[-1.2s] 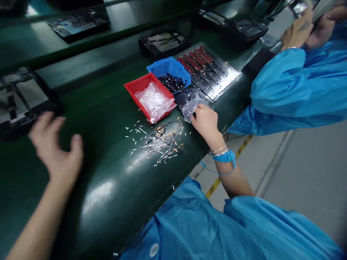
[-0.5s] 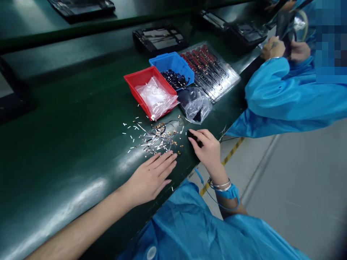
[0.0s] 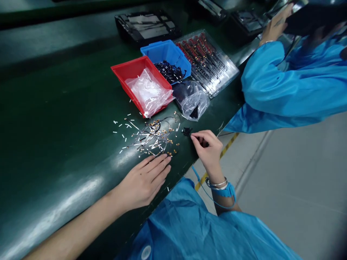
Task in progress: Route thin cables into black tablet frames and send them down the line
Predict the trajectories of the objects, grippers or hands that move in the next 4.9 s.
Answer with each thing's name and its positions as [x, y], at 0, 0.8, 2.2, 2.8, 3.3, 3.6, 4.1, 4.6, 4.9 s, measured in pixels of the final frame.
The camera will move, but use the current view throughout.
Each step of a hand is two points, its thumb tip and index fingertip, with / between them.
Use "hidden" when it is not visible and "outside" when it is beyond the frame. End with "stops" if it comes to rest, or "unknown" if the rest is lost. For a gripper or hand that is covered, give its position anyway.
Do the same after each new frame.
thin black cable: [211, 136] [212, 136] [199, 143] [199, 145] [200, 144] [198, 145] [207, 140] [205, 139] [202, 138]
left hand: [162, 179]/[172, 167] [162, 178]/[170, 168] [181, 175]/[181, 155] [181, 175]/[182, 156] [181, 176]/[182, 157] [181, 176]/[182, 157] [180, 177]/[183, 158] [179, 176]/[182, 160] [177, 174]/[181, 161]
right hand: [193, 135]/[190, 136] [195, 136]/[191, 137] [184, 150]/[177, 146] [185, 154]/[177, 147] [187, 149]/[178, 147] [189, 152]/[177, 148] [192, 141]/[187, 140] [190, 140]/[185, 140] [185, 137]/[181, 139]

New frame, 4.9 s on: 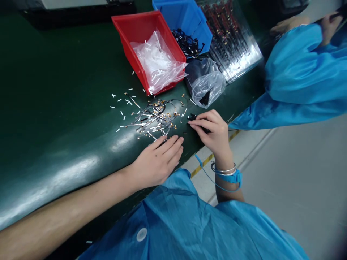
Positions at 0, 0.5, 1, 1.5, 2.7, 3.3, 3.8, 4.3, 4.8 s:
thin black cable: [211, 126] [210, 127] [208, 131] [204, 139] [199, 145] [202, 145] [189, 153] [163, 146] [125, 112]
left hand: [178, 162]/[183, 148] [165, 162]/[172, 149] [167, 166]/[175, 153] [168, 170]/[175, 157] [169, 166]/[175, 148] [168, 165]/[174, 149] [157, 153]/[169, 149] [160, 155]/[155, 168] [111, 127]/[131, 136]
right hand: [191, 123]/[186, 124] [191, 124]/[185, 126] [186, 128]/[184, 130] [180, 138]/[178, 140] [177, 145]/[172, 137] [182, 147]/[174, 139] [174, 150]/[174, 153] [156, 158]/[159, 158] [119, 114]/[120, 117]

